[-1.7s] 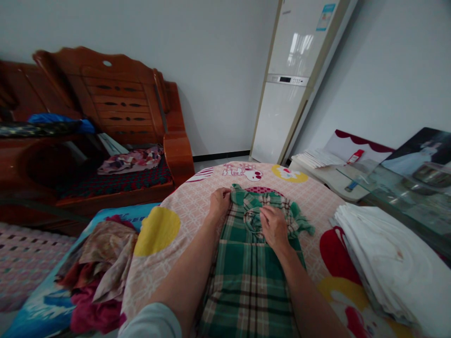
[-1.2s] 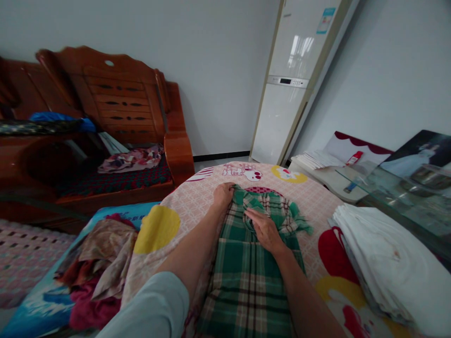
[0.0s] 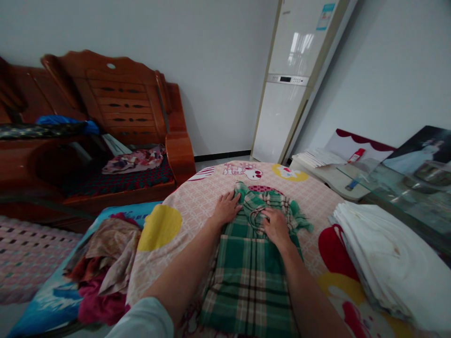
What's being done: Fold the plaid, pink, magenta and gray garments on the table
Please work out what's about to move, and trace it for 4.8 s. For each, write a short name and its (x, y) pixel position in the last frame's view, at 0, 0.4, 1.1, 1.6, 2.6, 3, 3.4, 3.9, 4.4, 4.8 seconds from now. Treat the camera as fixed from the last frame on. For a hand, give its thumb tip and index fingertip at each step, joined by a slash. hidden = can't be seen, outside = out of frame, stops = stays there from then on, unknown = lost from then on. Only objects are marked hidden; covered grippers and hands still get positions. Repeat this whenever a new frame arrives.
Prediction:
left hand: (240, 207)/(241, 196) (259, 216)/(261, 205) (255, 213)/(256, 213) (260, 209)/(261, 210) (254, 211)/(259, 211) (255, 215)/(262, 215) (254, 216)/(262, 215) (259, 215)/(265, 212) (257, 211)/(262, 207) (264, 222)/(269, 214)
right hand: (267, 218)/(259, 214) (305, 211)/(303, 207) (272, 229)/(275, 237) (273, 229)/(273, 231) (273, 210)/(270, 209) (277, 205)/(275, 201) (276, 204)/(273, 200) (276, 207)/(274, 200) (274, 210)/(270, 207) (271, 209)/(268, 205)

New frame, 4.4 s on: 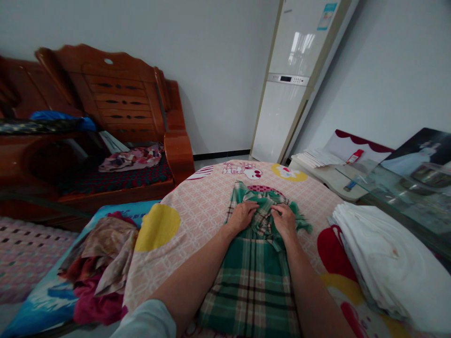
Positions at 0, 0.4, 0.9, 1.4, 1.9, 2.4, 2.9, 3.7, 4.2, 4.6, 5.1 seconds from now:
left hand: (256, 211)/(262, 207) (263, 222)/(269, 214) (259, 208)/(263, 205) (244, 204)/(244, 193) (244, 202)/(252, 199) (243, 205)/(247, 197) (260, 221)/(261, 207) (275, 241)/(277, 232) (267, 228)/(266, 229) (256, 229)/(267, 215) (263, 234)/(258, 234)
right hand: (273, 210)/(270, 207) (271, 209)/(268, 205) (272, 206)/(267, 202) (249, 221)/(242, 221) (251, 220)/(245, 221) (256, 222)/(254, 224) (302, 212)/(301, 209) (298, 205)/(297, 199) (297, 202)/(298, 199) (284, 202)/(282, 195) (297, 201)/(296, 196)

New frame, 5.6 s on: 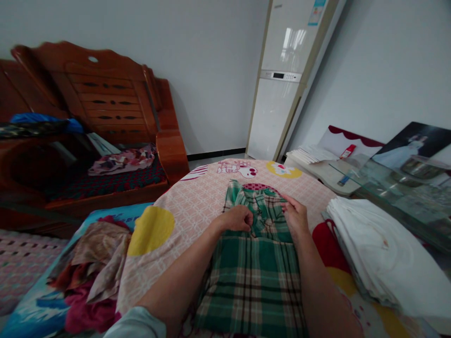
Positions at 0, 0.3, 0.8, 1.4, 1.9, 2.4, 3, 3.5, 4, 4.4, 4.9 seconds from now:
left hand: (249, 228)/(251, 227) (276, 234)/(284, 235) (279, 247)/(282, 229) (279, 247)/(283, 230) (280, 247)/(283, 230) (279, 246)/(281, 231) (255, 198)/(257, 194) (253, 191)/(252, 191) (251, 194)/(252, 185) (246, 192)/(249, 187) (251, 189)/(253, 182)
right hand: (285, 202)/(281, 195) (277, 195)/(272, 191) (287, 194)/(282, 191) (281, 192)/(279, 192) (283, 192)/(280, 193) (280, 201)/(273, 195) (273, 209)/(269, 199) (273, 207)/(271, 197) (264, 208)/(272, 199) stops

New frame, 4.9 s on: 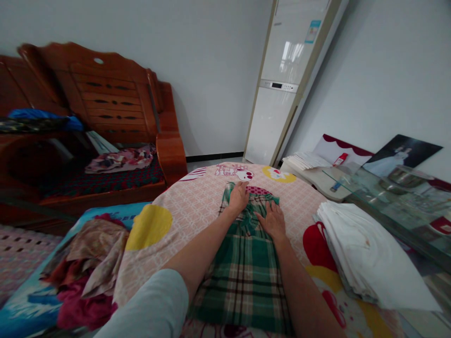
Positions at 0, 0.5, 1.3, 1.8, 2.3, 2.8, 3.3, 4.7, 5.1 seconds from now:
green plaid garment: (246, 254) (244, 254) (248, 254) (248, 255) (247, 256) (247, 256) (247, 258) (249, 228) (250, 225)
left hand: (247, 192)/(249, 185) (250, 207)/(253, 198) (232, 189)/(231, 188) (230, 189)/(229, 179) (240, 240)/(238, 234) (233, 252)/(238, 243) (228, 265)/(241, 255) (244, 190)/(248, 184) (249, 220)/(249, 207)
right hand: (256, 212)/(268, 202) (257, 213)/(267, 202) (269, 199)/(267, 196) (270, 201)/(269, 194) (259, 245)/(255, 233) (265, 253)/(263, 252) (268, 264)/(260, 259) (261, 192)/(258, 190) (258, 218)/(261, 208)

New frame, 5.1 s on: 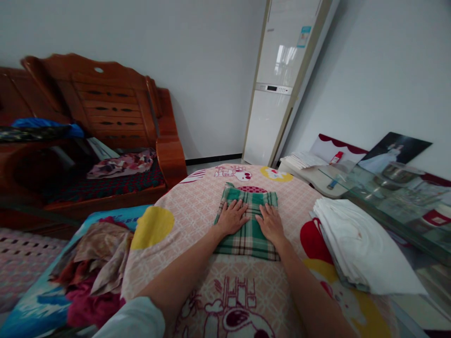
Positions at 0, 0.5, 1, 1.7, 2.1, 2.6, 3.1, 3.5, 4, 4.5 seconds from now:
green plaid garment: (249, 223) (248, 224) (249, 226) (249, 232) stops
left hand: (248, 218)/(247, 206) (230, 195)/(226, 187) (231, 190)/(229, 188) (228, 216)/(231, 210) (232, 224)/(235, 227) (251, 232)/(257, 231) (274, 248)/(275, 244) (273, 238)/(274, 239) (279, 241)/(272, 240) (281, 242)/(274, 240)
right hand: (257, 216)/(259, 206) (269, 200)/(270, 197) (268, 198)/(270, 197) (279, 225)/(274, 219) (291, 233)/(283, 230) (288, 236)/(282, 231) (287, 236)/(282, 232) (289, 237)/(283, 233) (288, 237)/(282, 233) (288, 235)/(286, 241)

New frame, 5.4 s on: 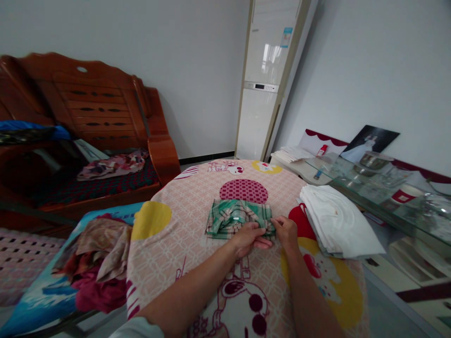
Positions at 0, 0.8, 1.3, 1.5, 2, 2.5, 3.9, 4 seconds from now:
left hand: (268, 229)/(263, 229) (238, 213)/(245, 209) (230, 225)/(233, 223) (226, 225)/(231, 224) (227, 220)/(231, 224) (225, 220)/(230, 221) (244, 219)/(247, 206) (245, 224)/(246, 210)
right hand: (273, 218)/(274, 227) (263, 223)/(262, 217) (255, 223)/(252, 219) (246, 226)/(242, 223) (248, 225)/(242, 225) (254, 230)/(245, 224) (243, 231)/(242, 215) (244, 231)/(242, 216)

